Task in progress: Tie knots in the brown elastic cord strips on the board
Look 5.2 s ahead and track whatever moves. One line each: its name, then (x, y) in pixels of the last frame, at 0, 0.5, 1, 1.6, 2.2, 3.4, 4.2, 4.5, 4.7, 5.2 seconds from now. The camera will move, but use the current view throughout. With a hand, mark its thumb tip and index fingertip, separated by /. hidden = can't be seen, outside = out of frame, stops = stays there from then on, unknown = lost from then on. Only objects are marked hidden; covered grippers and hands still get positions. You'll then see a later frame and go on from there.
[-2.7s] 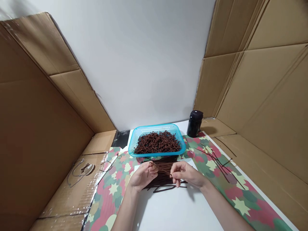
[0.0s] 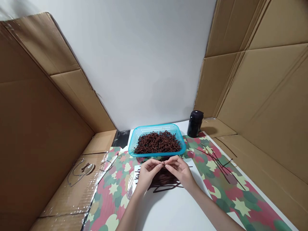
brown elastic cord strip: (164, 164) (163, 171) (163, 173) (164, 171) (165, 167) (165, 175) (167, 173) (166, 174) (166, 176) (167, 173)
left hand: (162, 164)/(162, 166) (163, 170)/(163, 174) (160, 178)/(156, 179) (166, 176)/(163, 169) (164, 170)/(161, 169) (166, 179)/(165, 178) (166, 174)/(165, 173) (168, 176)/(166, 175) (168, 178)/(165, 176) (165, 177)/(161, 174)
right hand: (167, 165)/(169, 163) (166, 170)/(171, 168) (169, 175)/(173, 173) (168, 166)/(174, 167) (168, 163)/(168, 165) (166, 175)/(168, 178) (167, 171)/(169, 177) (167, 172)/(169, 178) (167, 174)/(169, 180) (172, 167)/(175, 173)

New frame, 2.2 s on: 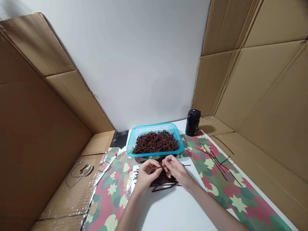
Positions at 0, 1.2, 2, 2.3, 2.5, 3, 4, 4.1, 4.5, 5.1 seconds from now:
brown elastic cord strip: (162, 167) (163, 175) (164, 173) (164, 173) (164, 175) (165, 172) stops
left hand: (162, 169)/(159, 169) (164, 178)/(162, 177) (164, 173)/(162, 172) (165, 175)/(163, 174) (165, 177)/(163, 176) (162, 176)/(159, 173) (159, 167)/(160, 169) (160, 169)/(160, 172) (163, 171)/(162, 168) (165, 174)/(163, 167)
right hand: (165, 163)/(166, 164) (163, 175)/(166, 177) (164, 170)/(167, 176) (164, 172)/(167, 177) (164, 174)/(167, 179) (169, 166)/(172, 173) (167, 167)/(170, 175) (168, 166)/(171, 173) (167, 168)/(170, 175) (167, 170)/(170, 176)

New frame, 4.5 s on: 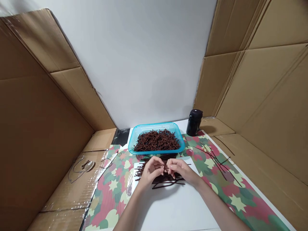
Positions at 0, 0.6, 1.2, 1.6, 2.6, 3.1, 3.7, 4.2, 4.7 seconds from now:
brown elastic cord strip: (166, 169) (167, 170) (166, 175) (165, 168) (163, 174) (165, 177) (163, 173) (163, 172) (167, 171)
left hand: (165, 168)/(163, 165) (166, 171)/(164, 165) (167, 177)/(164, 176) (163, 170)/(162, 167) (165, 174)/(165, 182) (162, 179)/(160, 185) (160, 173)/(156, 179) (160, 172)/(155, 178) (168, 175)/(165, 172)
right hand: (168, 166)/(171, 173) (168, 167)/(171, 174) (168, 172)/(171, 177) (170, 165)/(172, 171) (166, 176)/(166, 171) (166, 183)/(168, 177) (166, 168)/(167, 177) stops

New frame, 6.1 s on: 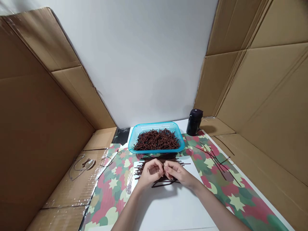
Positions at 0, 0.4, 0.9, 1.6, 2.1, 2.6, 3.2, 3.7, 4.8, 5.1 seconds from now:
brown elastic cord strip: (164, 171) (163, 171) (161, 167) (162, 164) (163, 169) (162, 171) (163, 162) (164, 167) (162, 163) (162, 161)
left hand: (165, 172)/(161, 172) (164, 173)/(160, 173) (161, 164)/(159, 165) (162, 165)/(159, 160) (164, 170)/(163, 170) (156, 159)/(158, 161) (160, 163)/(159, 165) (162, 166)/(162, 167) (158, 161)/(157, 164) (153, 157)/(154, 160)
right hand: (165, 167)/(169, 175) (166, 166)/(169, 174) (163, 169)/(163, 175) (165, 166)/(166, 175) (165, 168)/(169, 178) (169, 175)/(173, 184) (169, 161)/(169, 164) (168, 165)/(168, 168) (168, 161)/(168, 165) (168, 164)/(170, 167)

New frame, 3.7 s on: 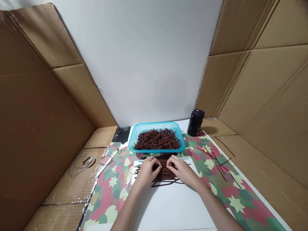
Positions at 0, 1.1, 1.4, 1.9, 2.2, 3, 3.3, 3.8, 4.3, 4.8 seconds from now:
brown elastic cord strip: (164, 167) (162, 162) (163, 160) (165, 158) (164, 158) (165, 161) (164, 161) (166, 164) stops
left hand: (162, 166)/(162, 167) (158, 160)/(157, 164) (154, 156)/(154, 159) (154, 158)/(154, 159) (153, 158)/(154, 158) (156, 163)/(161, 163) (153, 161)/(156, 163) (164, 163)/(165, 165) (162, 160)/(162, 158) (165, 163)/(165, 163)
right hand: (168, 165)/(168, 168) (168, 161)/(168, 165) (169, 164)/(170, 167) (178, 158)/(177, 162) (178, 161)/(175, 160) (176, 163)/(174, 164) (175, 162)/(174, 161) (172, 161)/(172, 164) (167, 163)/(167, 161) (166, 166)/(169, 163)

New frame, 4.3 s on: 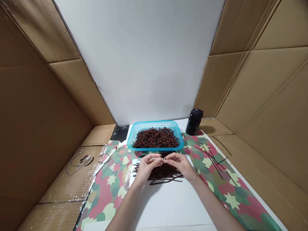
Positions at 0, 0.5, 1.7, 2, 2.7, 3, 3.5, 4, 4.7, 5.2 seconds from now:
brown elastic cord strip: (163, 160) (163, 162) (161, 157) (161, 159) (162, 169) (161, 169) (162, 165) (162, 168) (162, 161) (162, 165)
left hand: (161, 158)/(161, 156) (163, 161)/(164, 161) (158, 158)/(159, 158) (161, 160)/(160, 161) (162, 167)/(161, 170) (161, 168)/(158, 173) (159, 169)/(159, 165) (163, 171)/(160, 169) (161, 161)/(160, 162) (163, 163)/(161, 168)
right hand: (166, 161)/(166, 159) (164, 165)/(168, 162) (166, 158)/(166, 157) (164, 161)/(165, 160) (163, 170)/(170, 167) (166, 173)/(171, 169) (167, 167)/(172, 165) (165, 169)/(171, 166) (167, 159)/(165, 158) (165, 165)/(164, 162)

